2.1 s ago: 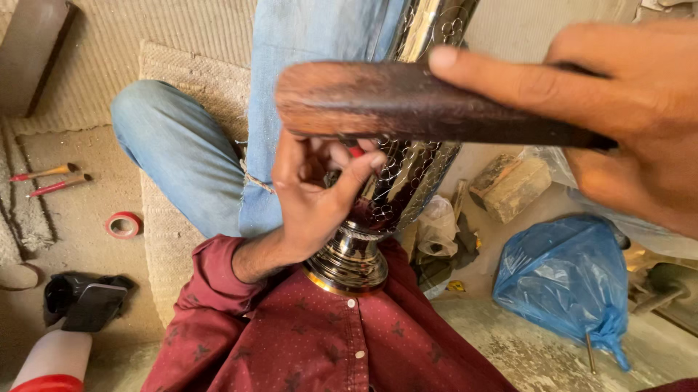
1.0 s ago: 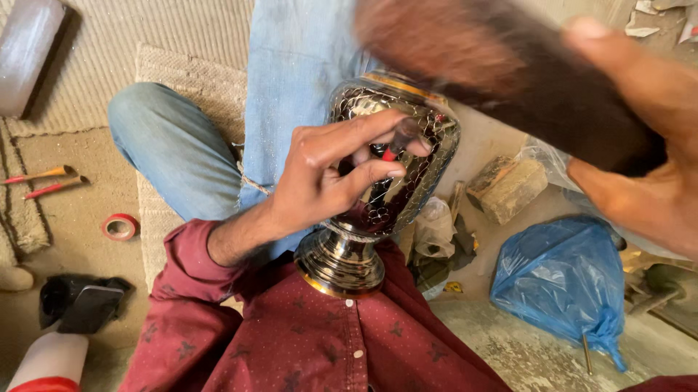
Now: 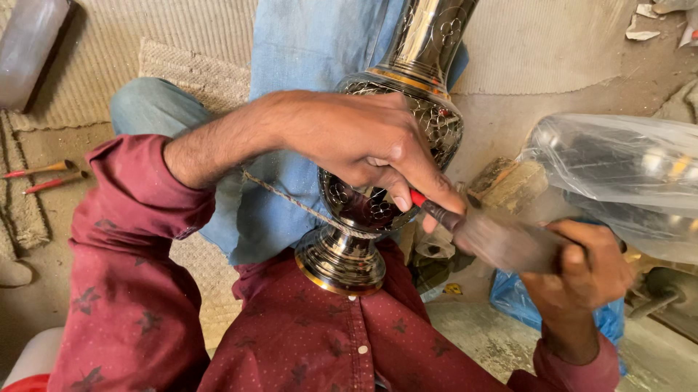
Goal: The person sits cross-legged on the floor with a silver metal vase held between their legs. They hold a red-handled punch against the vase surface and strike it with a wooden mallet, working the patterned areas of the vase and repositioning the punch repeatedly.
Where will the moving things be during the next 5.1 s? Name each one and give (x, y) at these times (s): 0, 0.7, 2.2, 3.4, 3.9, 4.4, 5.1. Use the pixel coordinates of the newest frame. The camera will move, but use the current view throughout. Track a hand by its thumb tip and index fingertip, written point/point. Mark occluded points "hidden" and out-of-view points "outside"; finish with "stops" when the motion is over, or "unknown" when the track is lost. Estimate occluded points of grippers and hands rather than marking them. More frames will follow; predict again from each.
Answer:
dark wooden mallet: (518, 244) (553, 99) (497, 46) (557, 107) (498, 210) (510, 182) (464, 71)
red-handled punch: (433, 209) (397, 144) (332, 133) (426, 137) (435, 186) (444, 151) (378, 120)
left hand: (410, 218)/(472, 214) (395, 163)/(408, 115) (365, 142)/(317, 123) (411, 161)/(447, 112) (398, 187)/(471, 177) (419, 164)/(476, 140) (381, 134)/(376, 88)
right hand: (543, 239)/(582, 248) (559, 169)/(604, 86) (541, 103)/(533, 20) (511, 178)/(559, 126) (477, 212)/(542, 201) (468, 203)/(529, 189) (531, 120)/(545, 75)

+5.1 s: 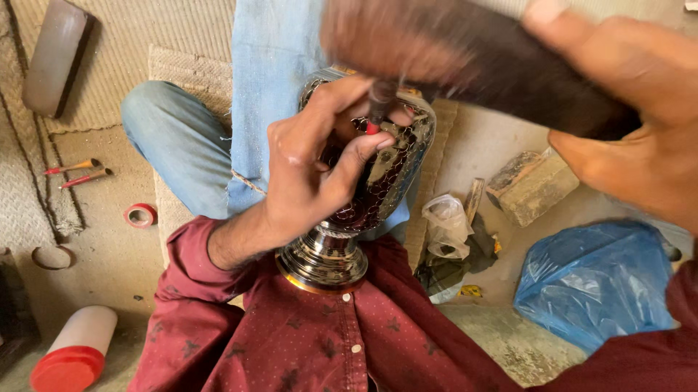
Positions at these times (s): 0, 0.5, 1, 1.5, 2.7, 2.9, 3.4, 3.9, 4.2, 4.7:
dark wooden mallet: (474, 60) (473, 39) (425, 98) (471, 75) (493, 71) (477, 76) (498, 75) (570, 121) (499, 192) (490, 210)
red-handled punch: (375, 115) (346, 129) (359, 127) (371, 126) (373, 121) (364, 124) (365, 122) (415, 141) (425, 178) (441, 137)
left hand: (380, 130)/(371, 83) (373, 140)/(336, 112) (359, 148)/(311, 126) (380, 144)/(359, 112) (379, 139)/(371, 96) (375, 142)/(360, 97) (379, 141)/(360, 93) (397, 159)/(434, 110) (396, 189)/(461, 166) (416, 163)/(476, 130)
right hand: (551, 112)/(564, 61) (575, 99)/(510, 14) (572, 90)/(470, 55) (592, 107)/(527, 37) (565, 151)/(570, 76) (568, 143)/(558, 53) (578, 138)/(569, 54) (535, 190)/(581, 127) (495, 220)/(542, 196) (443, 225)/(508, 210)

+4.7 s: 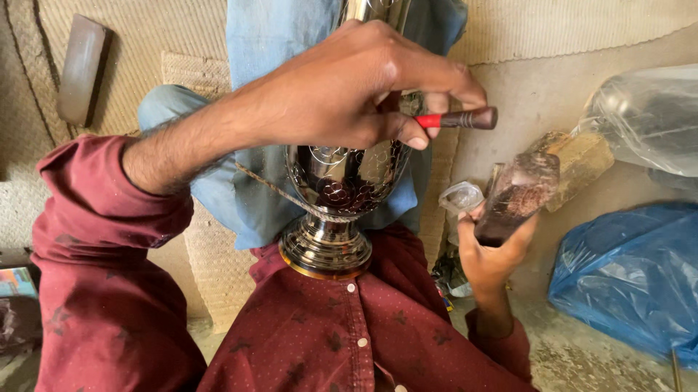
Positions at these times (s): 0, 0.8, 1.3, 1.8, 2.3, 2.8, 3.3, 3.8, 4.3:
dark wooden mallet: (517, 198) (502, 198) (518, 206) (543, 257) (516, 123) (606, 52) (575, 51) (521, 82) (664, 132)
red-handled punch: (450, 120) (444, 163) (442, 172) (394, 64) (338, 92) (343, 109) (381, 100) (408, 109) (422, 123)
left hand: (426, 149)/(487, 109) (413, 177)/(486, 160) (411, 178)/(486, 177) (393, 98)/(407, 28) (369, 105)/(317, 61) (373, 122)/(326, 90) (391, 122)/(367, 72) (405, 135)/(415, 68) (403, 143)/(442, 91)
right hand: (467, 217)/(536, 197) (479, 212)/(557, 218) (480, 215)/(553, 217) (440, 211)/(537, 219) (437, 188)/(478, 162) (553, 125)/(560, 60) (601, 109)/(544, 25) (575, 156)/(624, 44) (569, 176)/(621, 151)

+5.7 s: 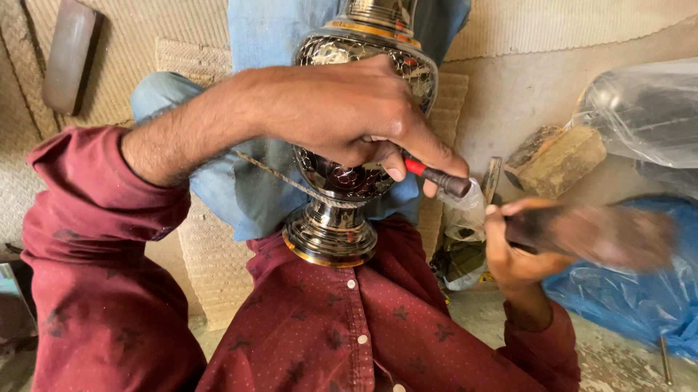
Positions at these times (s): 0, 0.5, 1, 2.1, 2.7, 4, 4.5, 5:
dark wooden mallet: (589, 234) (597, 177) (656, 120) (567, 40) (493, 36) (621, 131) (552, 230) (643, 160)
red-handled punch: (432, 174) (431, 102) (418, 100) (383, 94) (345, 108) (446, 136) (439, 183) (429, 112)
left hand: (402, 183)/(473, 173) (416, 128)/(461, 75) (408, 127)/(432, 64) (391, 113)/(380, 71) (375, 123)/(336, 97) (422, 159)/(473, 115) (400, 182)/(474, 178) (412, 142)/(442, 82)
right hand: (500, 210)/(567, 205) (502, 194)/(593, 174) (564, 151)/(632, 103) (551, 88)/(546, 0) (579, 89)/(566, 22) (543, 183)/(604, 143) (509, 198)/(559, 195) (564, 162)/(652, 121)

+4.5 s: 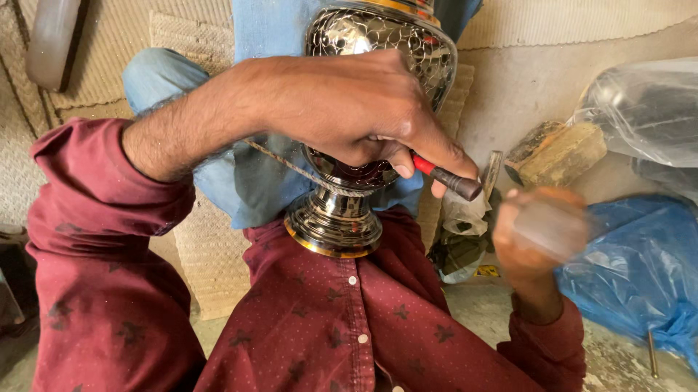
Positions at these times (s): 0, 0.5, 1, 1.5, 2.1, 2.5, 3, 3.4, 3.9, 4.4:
dark wooden mallet: (549, 226) (644, 158) (645, 61) (500, 35) (555, 80) (548, 154) (637, 296) (578, 202) (669, 165) (551, 53)
red-handled punch: (442, 175) (436, 101) (414, 84) (349, 102) (417, 100) (447, 145) (446, 183) (460, 136) (442, 111) (427, 94)
left hand: (402, 174)/(478, 171) (417, 132)/(453, 69) (409, 111)/(418, 48) (378, 107)/(338, 71) (409, 121)/(425, 63) (422, 164)/(480, 125) (414, 187)/(488, 182) (424, 156)/(492, 137) (425, 140)/(461, 81) (419, 122)/(432, 57)
right hand: (507, 194)/(559, 191) (565, 159)/(656, 118) (580, 136)/(617, 44) (591, 106)/(605, 19) (599, 140)/(642, 33) (551, 192)/(614, 148) (526, 208)/(579, 215) (524, 196)/(605, 189) (584, 170)/(684, 115) (591, 117)/(610, 37)

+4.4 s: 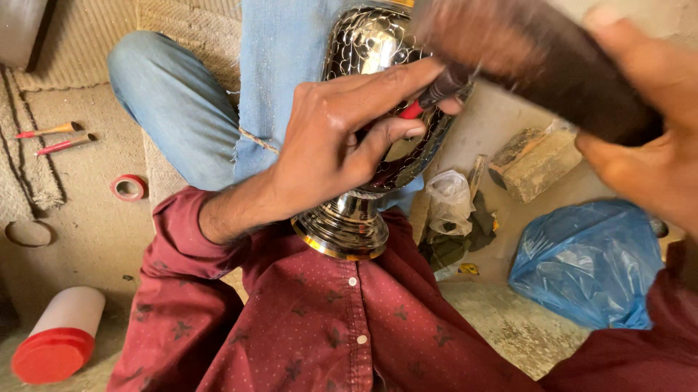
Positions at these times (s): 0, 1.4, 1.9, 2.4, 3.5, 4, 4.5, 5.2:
dark wooden mallet: (540, 63) (571, 152) (614, 245) (528, 214) (568, 78) (662, 46) (607, 33) (596, 101)
red-handled punch: (429, 97) (452, 142) (450, 177) (457, 183) (438, 99) (389, 87) (371, 96) (450, 109)
left hand: (417, 123)/(437, 61) (427, 158)/(473, 124) (417, 184)/(485, 168) (428, 175)/(491, 174) (427, 122)/(452, 61) (401, 110)/(381, 42) (401, 114)/(363, 64) (429, 133)/(466, 71)
right hand: (572, 126)/(596, 53) (561, 192)/(619, 158) (531, 205)/(577, 210) (510, 205)/(590, 211) (587, 126)/(614, 84) (587, 100)/(600, 37) (588, 93)/(589, 12) (615, 159)/(646, 89)

